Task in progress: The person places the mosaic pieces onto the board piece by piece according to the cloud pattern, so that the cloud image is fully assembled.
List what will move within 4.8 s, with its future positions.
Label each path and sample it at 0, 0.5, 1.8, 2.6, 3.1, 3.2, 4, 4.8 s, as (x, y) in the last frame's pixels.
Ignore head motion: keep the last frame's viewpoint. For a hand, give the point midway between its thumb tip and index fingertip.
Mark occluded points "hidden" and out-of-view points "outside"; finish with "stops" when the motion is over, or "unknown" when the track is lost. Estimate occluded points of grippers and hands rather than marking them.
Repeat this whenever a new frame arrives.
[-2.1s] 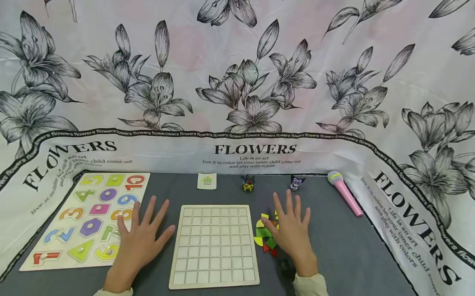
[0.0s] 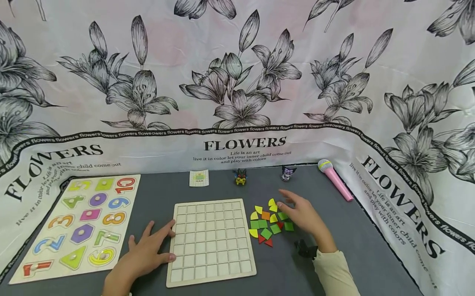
orange square mosaic piece: (266, 215) (266, 215) (266, 217) (245, 211) (221, 213) (218, 214) (208, 216) (209, 218)
right hand: (281, 196) (278, 199) (269, 216) (250, 208) (226, 210) (224, 210) (214, 212) (223, 212)

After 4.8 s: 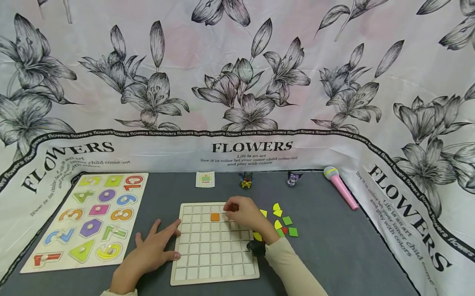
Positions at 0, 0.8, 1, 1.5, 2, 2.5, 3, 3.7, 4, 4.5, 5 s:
yellow quarter-circle mosaic piece: hidden hidden hidden (277, 213) (277, 213) (277, 212) (279, 213) (261, 209) (250, 208) (233, 212) (225, 215)
right hand: (229, 212) (274, 210) (278, 210) (282, 208) (282, 208) (281, 213) (282, 213) (264, 208) (254, 207) (238, 209) (229, 213)

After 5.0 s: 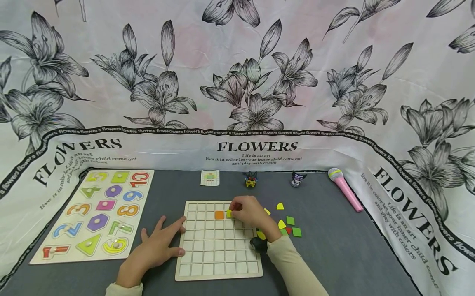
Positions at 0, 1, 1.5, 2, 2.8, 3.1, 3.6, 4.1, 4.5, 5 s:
yellow quarter-circle mosaic piece: (267, 211) (267, 211) (267, 211) (267, 211) (267, 211) (267, 211) (266, 212) (267, 211) (264, 209) (249, 211)
right hand: (234, 212) (232, 214) (236, 212) (256, 210) (275, 206) (271, 209) (268, 211) (267, 212) (267, 208) (253, 210)

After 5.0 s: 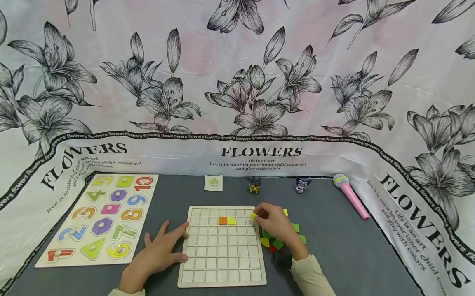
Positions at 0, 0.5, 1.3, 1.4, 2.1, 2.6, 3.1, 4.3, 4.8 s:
yellow quarter-circle mosaic piece: (253, 216) (243, 223) (240, 229) stops
yellow quarter-circle mosaic piece: (286, 212) (286, 212) (286, 212) (286, 212) (285, 213) (284, 213) (283, 215) (257, 218) (250, 227)
right hand: (257, 215) (247, 221) (244, 227) (244, 228) (272, 213) (286, 212) (284, 215) (262, 215) (255, 224)

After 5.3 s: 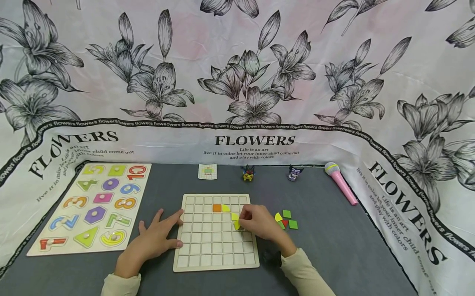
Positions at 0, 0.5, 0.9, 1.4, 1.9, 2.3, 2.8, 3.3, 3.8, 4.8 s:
yellow quarter-circle mosaic piece: hidden hidden hidden hidden hidden (258, 209) (257, 208) (238, 204) (220, 204) (207, 209)
right hand: (243, 220) (242, 220) (241, 220) (242, 219) (259, 208) (259, 209) (260, 205) (243, 201) (224, 202) (213, 205)

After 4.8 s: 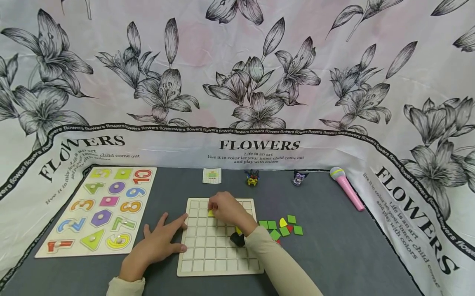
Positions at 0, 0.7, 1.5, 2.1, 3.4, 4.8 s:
yellow quarter-circle mosaic piece: (283, 222) (283, 222) (283, 222) (283, 223) (265, 216) (227, 216)
right hand: (216, 210) (225, 206) (270, 210) (285, 221) (266, 215) (231, 214)

